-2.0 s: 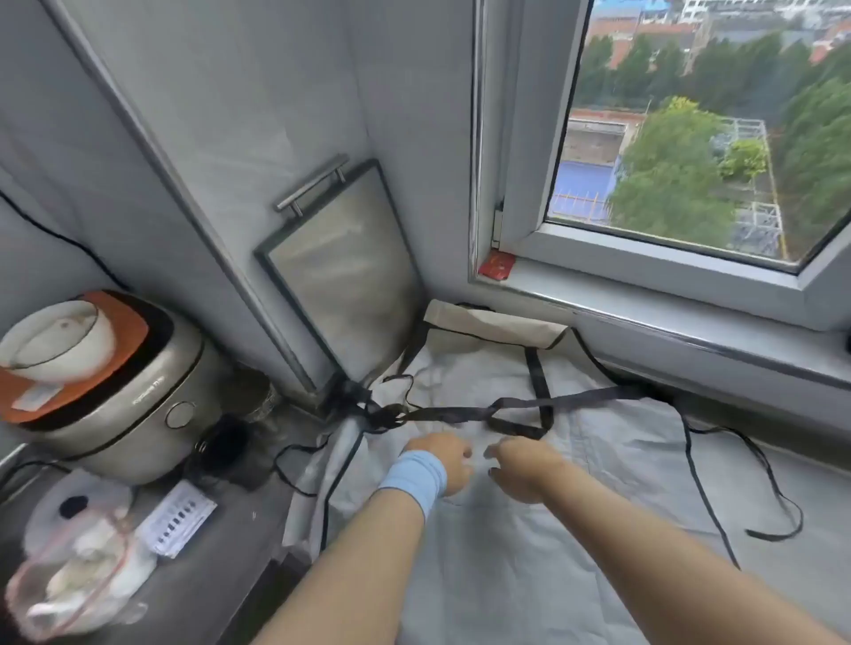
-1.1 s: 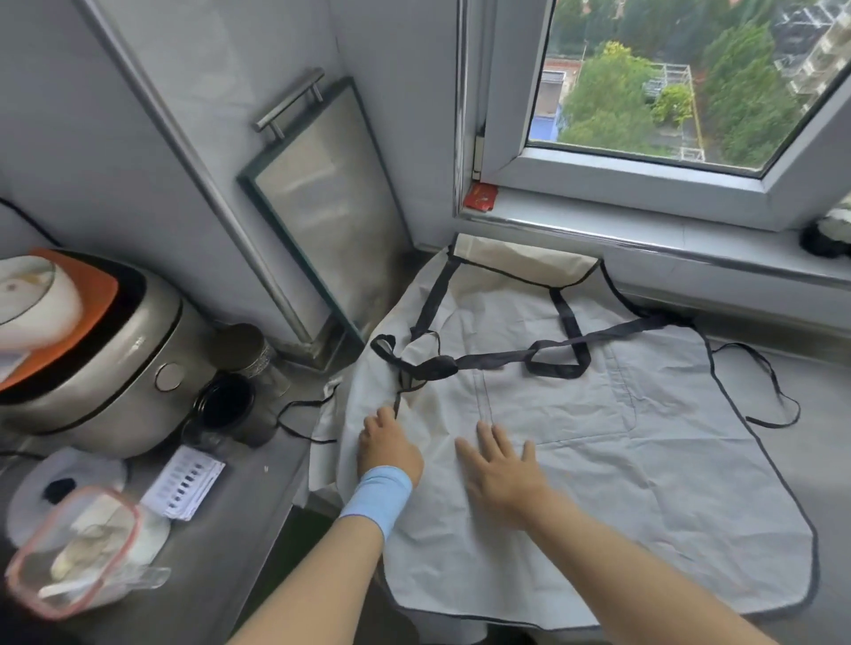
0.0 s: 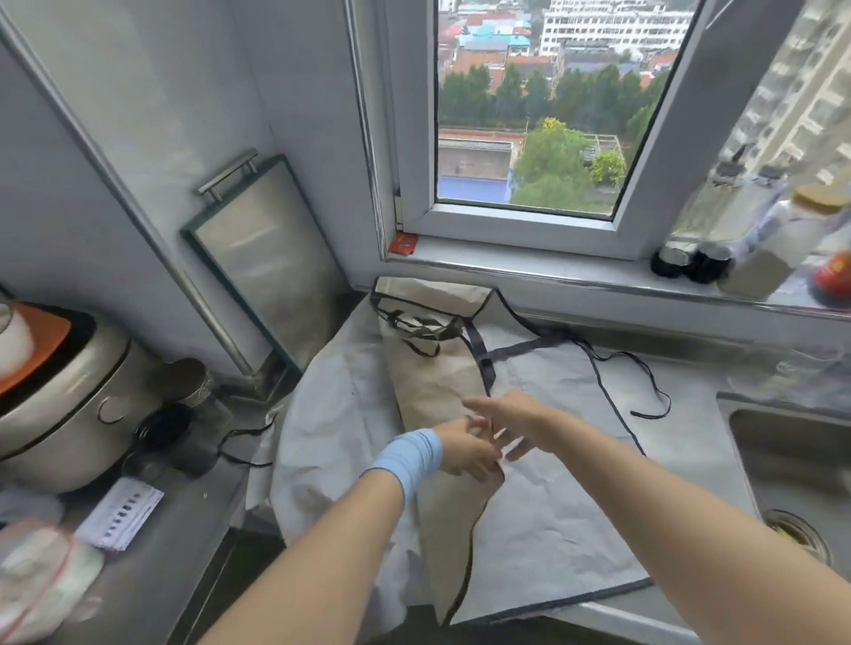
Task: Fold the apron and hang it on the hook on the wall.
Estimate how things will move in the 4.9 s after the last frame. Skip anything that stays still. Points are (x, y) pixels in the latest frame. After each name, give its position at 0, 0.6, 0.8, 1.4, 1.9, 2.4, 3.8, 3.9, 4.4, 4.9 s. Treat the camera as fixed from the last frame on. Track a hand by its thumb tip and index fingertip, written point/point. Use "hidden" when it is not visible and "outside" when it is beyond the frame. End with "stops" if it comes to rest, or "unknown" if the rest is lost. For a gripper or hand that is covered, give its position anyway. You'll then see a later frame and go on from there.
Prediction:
beige apron with black trim and straps: (492, 459) (514, 438) (499, 421) (458, 377) (463, 361) (504, 397) (525, 447) (503, 449) (466, 435) (467, 405)
left hand: (497, 456)/(493, 428) (452, 494)/(450, 457) (429, 440)/(430, 439) (416, 326)/(425, 326) (409, 290)/(423, 269) (501, 447)/(498, 390) (502, 409)/(487, 416) (458, 447)/(454, 441) (435, 413)/(439, 406) (475, 408)/(474, 411)
right hand: (466, 408)/(476, 427) (511, 469)/(494, 461) (489, 404)/(474, 401) (458, 321)/(454, 324) (483, 314)/(473, 313) (529, 422)/(529, 382) (486, 430)/(480, 442) (475, 440)/(465, 443) (491, 415)/(478, 403) (469, 399)/(482, 400)

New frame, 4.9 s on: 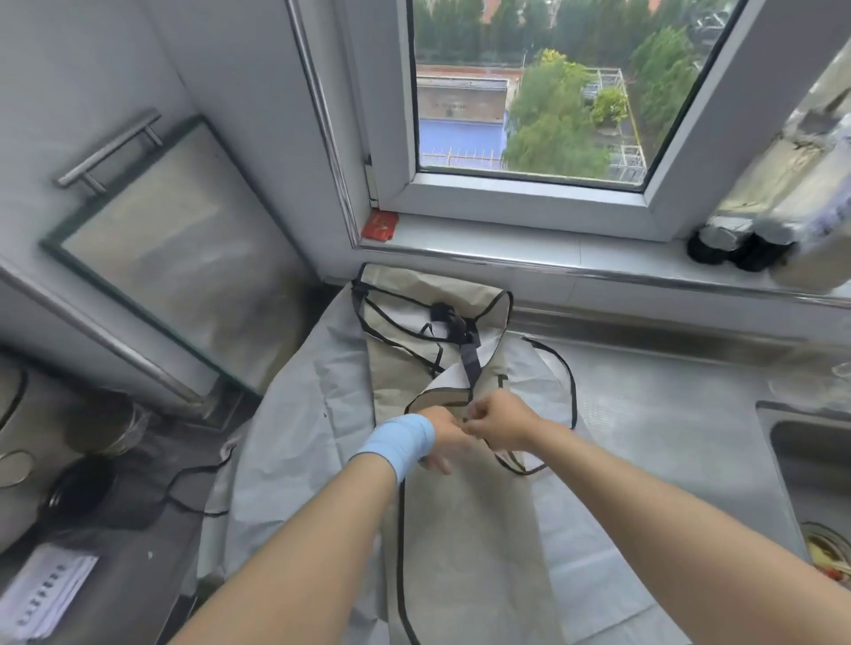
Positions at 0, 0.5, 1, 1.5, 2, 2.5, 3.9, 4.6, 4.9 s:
beige apron with black trim and straps: (459, 465) (451, 451) (452, 445) (448, 440) (452, 423) (453, 403) (456, 466) (450, 470) (443, 464)
left hand: (470, 446)/(468, 445) (361, 339)/(364, 344) (430, 375)/(439, 367) (358, 358)/(380, 356) (430, 337)/(440, 336) (485, 288)/(479, 294) (472, 596)/(474, 539) (446, 592)/(465, 534) (436, 563)/(460, 541)
right hand: (463, 429)/(478, 432) (441, 374)/(426, 351) (488, 352)/(483, 350) (434, 369)/(388, 336) (507, 346)/(495, 328) (499, 322)/(493, 297) (526, 544)/(551, 520) (522, 529)/(508, 471) (490, 535)/(498, 522)

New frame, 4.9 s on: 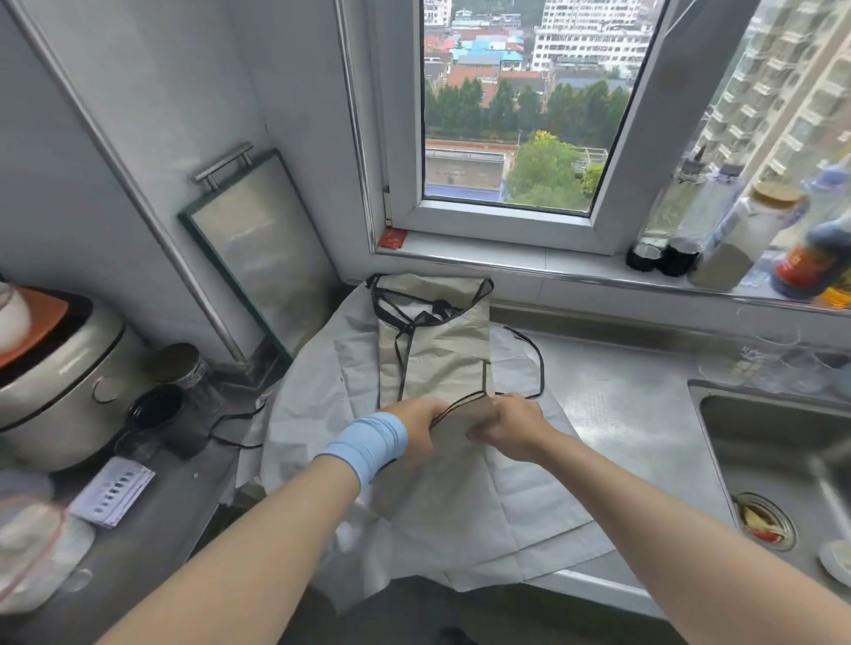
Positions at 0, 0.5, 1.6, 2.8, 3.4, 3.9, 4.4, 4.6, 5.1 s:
beige apron with black trim and straps: (436, 379) (464, 408) (457, 416) (455, 400) (453, 371) (449, 364) (449, 371) (455, 373) (448, 371)
left hand: (430, 438)/(447, 429) (427, 376)/(446, 350) (401, 322)/(377, 321) (439, 347)/(424, 345) (418, 280)/(418, 278) (374, 273)/(368, 263) (438, 305)/(427, 305) (439, 315)/(430, 315) (437, 288)/(437, 296)
right hand: (469, 434)/(476, 431) (506, 404)/(505, 411) (482, 333)/(498, 327) (457, 353)/(460, 353) (446, 278)/(443, 279) (443, 239)/(438, 228) (473, 273)/(468, 273) (449, 300)/(452, 301) (455, 294)/(454, 292)

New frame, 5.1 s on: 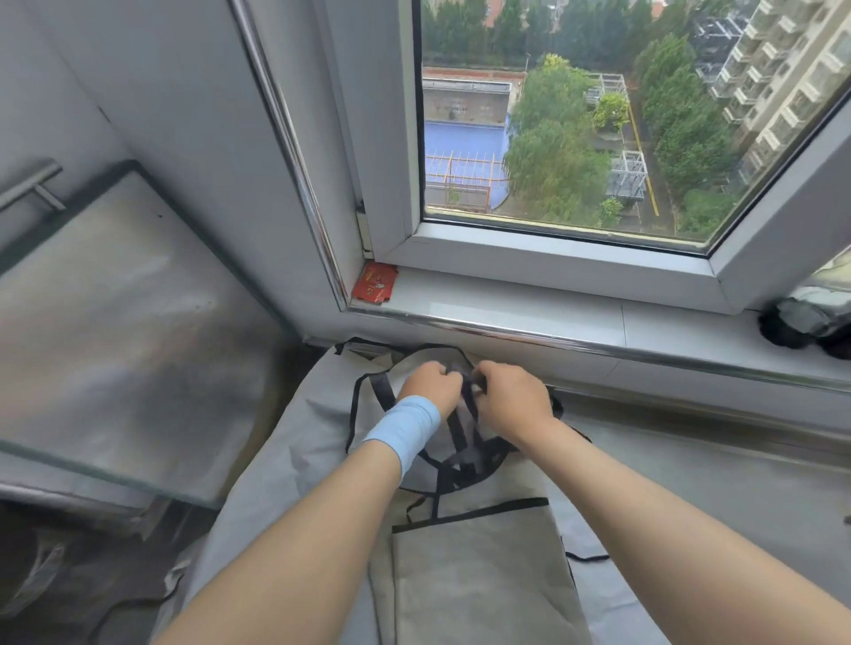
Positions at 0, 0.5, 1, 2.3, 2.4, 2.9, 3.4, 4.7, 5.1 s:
beige apron with black trim and straps: (469, 532) (442, 509) (432, 518) outside outside (443, 607) (443, 608) (428, 567) (425, 560)
left hand: (449, 378)/(448, 386) (414, 333)/(406, 347) (372, 435)/(379, 434) (407, 596)/(426, 592) (375, 542)/(404, 532) (354, 451)/(371, 415) (332, 452)/(350, 421) (364, 485)/(374, 495) (370, 487)/(400, 478)
right hand: (478, 384)/(475, 376) (478, 331)/(480, 316) (481, 487)/(472, 489) (488, 583)/(479, 601) (497, 508)/(476, 501) (475, 391)/(471, 392) (469, 486)/(458, 467) (404, 441)/(421, 423) (419, 431)/(439, 403)

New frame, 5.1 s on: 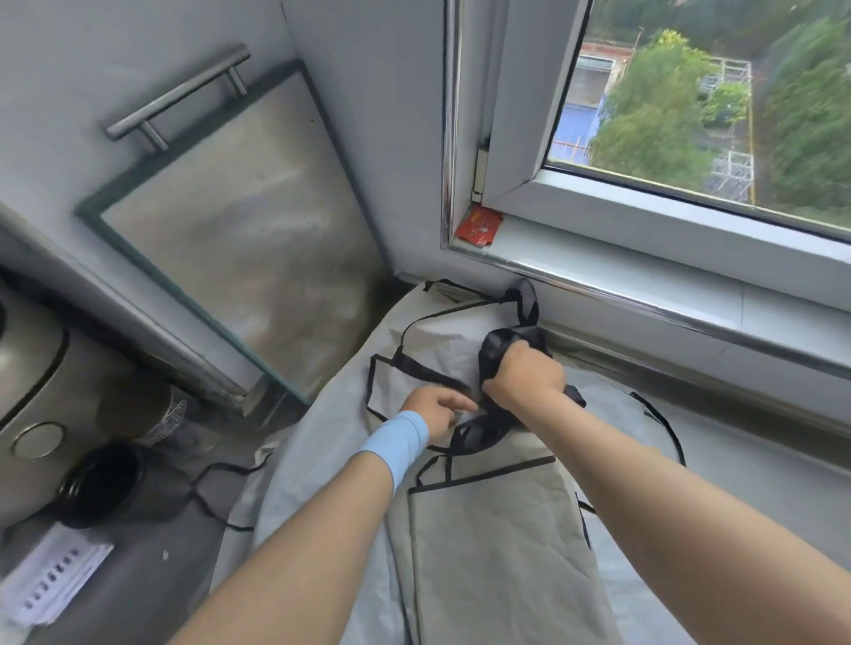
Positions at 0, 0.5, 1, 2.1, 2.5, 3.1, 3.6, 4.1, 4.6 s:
beige apron with black trim and straps: (485, 492) (492, 485) (480, 484) (460, 503) (468, 517) (506, 599) (500, 515) (500, 514) (497, 526)
left hand: (443, 416)/(473, 414) (493, 397)/(484, 383) (450, 367)/(427, 346) (469, 595)/(474, 564) outside/(473, 626) (457, 533)/(446, 545) (445, 429)/(450, 407) (495, 497)/(497, 449) (438, 552)/(462, 518)
right hand: (497, 376)/(520, 354) (476, 338)/(482, 327) (489, 455)/(488, 395) outside/(528, 615) (534, 629)/(546, 633) (559, 543)/(577, 548) (536, 436)/(537, 428) (508, 507)/(510, 468) (516, 574)/(509, 538)

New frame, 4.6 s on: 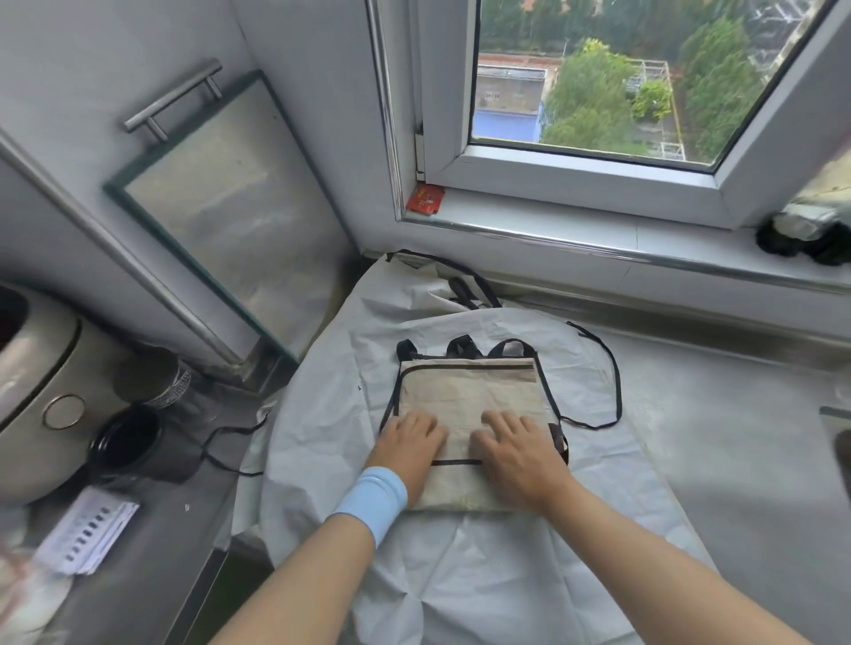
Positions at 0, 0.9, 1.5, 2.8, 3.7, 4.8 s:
beige apron with black trim and straps: (469, 432) (470, 399) (474, 381) (467, 374) (463, 372) (466, 354)
left hand: (424, 459)/(441, 432) (424, 400)/(418, 406) (468, 386)/(472, 379) (425, 393)/(414, 403) (431, 391)/(428, 371) (455, 369)/(456, 349)
right hand: (489, 465)/(481, 441) (494, 384)/(506, 383) (493, 354)/(507, 345) (497, 411)/(492, 403) (489, 393)/(498, 378) (493, 355)/(491, 360)

